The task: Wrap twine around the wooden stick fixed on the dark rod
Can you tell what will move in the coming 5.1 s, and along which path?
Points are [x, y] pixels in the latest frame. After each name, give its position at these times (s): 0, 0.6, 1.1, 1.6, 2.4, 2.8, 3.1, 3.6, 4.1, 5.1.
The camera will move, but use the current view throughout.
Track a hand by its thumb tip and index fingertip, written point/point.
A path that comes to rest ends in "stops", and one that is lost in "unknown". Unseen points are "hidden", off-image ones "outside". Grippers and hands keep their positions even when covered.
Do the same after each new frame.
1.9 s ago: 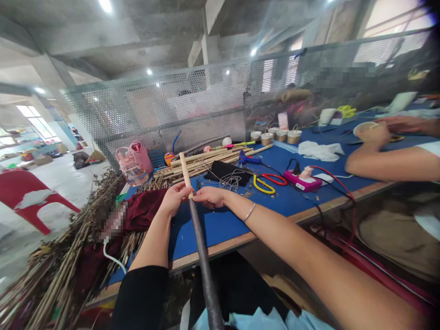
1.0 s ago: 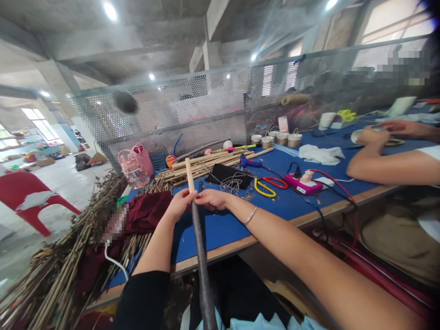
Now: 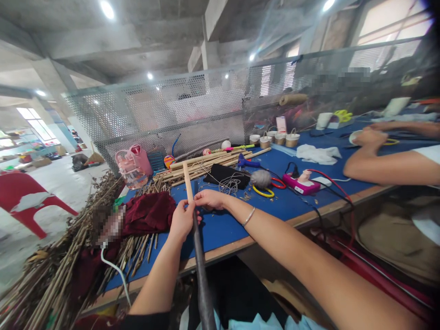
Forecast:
wooden stick with dark wrapped rod: [198, 243] [191, 234] [186, 218] [188, 213] [200, 235] [208, 235] [209, 238] [208, 239] [208, 238] [212, 242]
gray ball of twine: [261, 179] hidden hidden [159, 168] stops
left hand: [196, 200]/[195, 204] [186, 200]/[187, 205] [186, 205]/[190, 206] [188, 205]/[192, 205] [189, 197]/[192, 200] [196, 200]/[197, 202] [197, 200]/[200, 204] [197, 200]/[207, 206] [209, 205]/[207, 206] [208, 208]/[207, 210]
right hand: [190, 204]/[193, 207] [272, 196]/[257, 185] unknown

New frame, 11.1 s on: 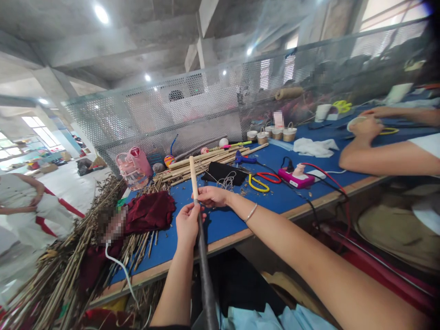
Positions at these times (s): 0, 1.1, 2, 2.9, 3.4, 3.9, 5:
wooden stick with dark wrapped rod: [201, 241] [200, 243] [201, 242] [198, 245] [170, 248] [179, 250] [200, 238]
loose gray twine strand: [226, 182] [226, 186] [225, 186] [223, 189] [225, 210] hidden [218, 213]
left hand: [200, 203]/[198, 204] [201, 202]/[197, 206] [200, 204]/[196, 205] [193, 202]/[194, 205] [163, 204]/[167, 209] [174, 204]/[178, 208] [186, 195]/[193, 200]
right hand: [196, 199]/[196, 198] [194, 200]/[197, 201] [192, 201]/[196, 202] [191, 203]/[188, 203] [282, 230]/[295, 238] unknown

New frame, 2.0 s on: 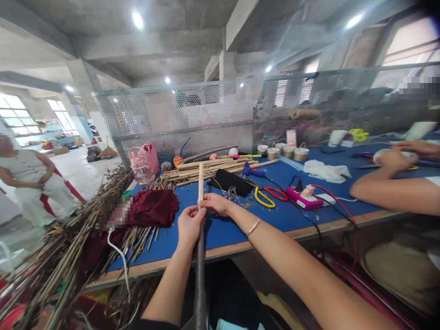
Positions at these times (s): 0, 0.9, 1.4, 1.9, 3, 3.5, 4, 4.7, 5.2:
wooden stick with dark wrapped rod: [201, 245] [197, 248] [169, 246] [179, 249] [200, 241] [203, 244] [202, 243] [200, 245] [203, 248]
loose gray twine strand: [232, 194] [230, 196] [232, 217] hidden [222, 219] [222, 222] stops
left hand: [206, 207]/[201, 208] [199, 204]/[199, 207] [170, 201]/[172, 206] [181, 203]/[183, 208] [193, 197]/[198, 202] [199, 202]/[199, 206] [202, 204]/[203, 207] [204, 207]/[197, 206] [201, 206]/[196, 205]
right hand: [198, 203]/[201, 205] [196, 205]/[193, 205] [289, 245]/[301, 256] unknown

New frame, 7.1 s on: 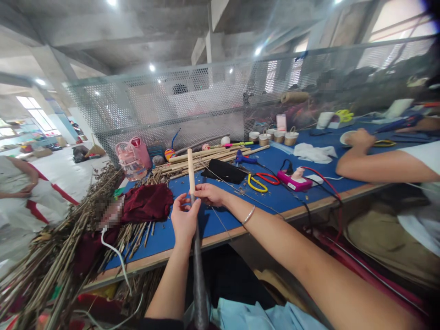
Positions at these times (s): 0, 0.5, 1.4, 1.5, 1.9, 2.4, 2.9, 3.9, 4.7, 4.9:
wooden stick with dark wrapped rod: [197, 238] [197, 238] [197, 239] [197, 239] [196, 240] [196, 238] [201, 232] [207, 234] [199, 230] [199, 232]
left hand: [196, 199]/[188, 195] [199, 199]/[192, 196] [197, 198]/[196, 199] [199, 198]/[193, 198] [199, 197]/[195, 197] [201, 195]/[199, 196] [200, 193]/[196, 198] [203, 197]/[201, 202] [201, 197]/[199, 199] [201, 196]/[196, 200]

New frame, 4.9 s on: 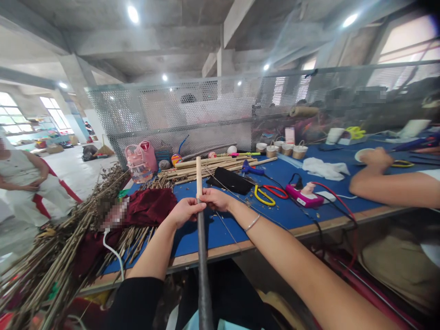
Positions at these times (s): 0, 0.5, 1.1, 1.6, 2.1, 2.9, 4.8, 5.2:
left hand: [206, 204]/[201, 208] [206, 203]/[200, 209] [206, 203]/[203, 207] [206, 204]/[203, 207] [205, 205]/[203, 204] [193, 197]/[198, 197] [194, 196]/[198, 202] [193, 196]/[194, 200]

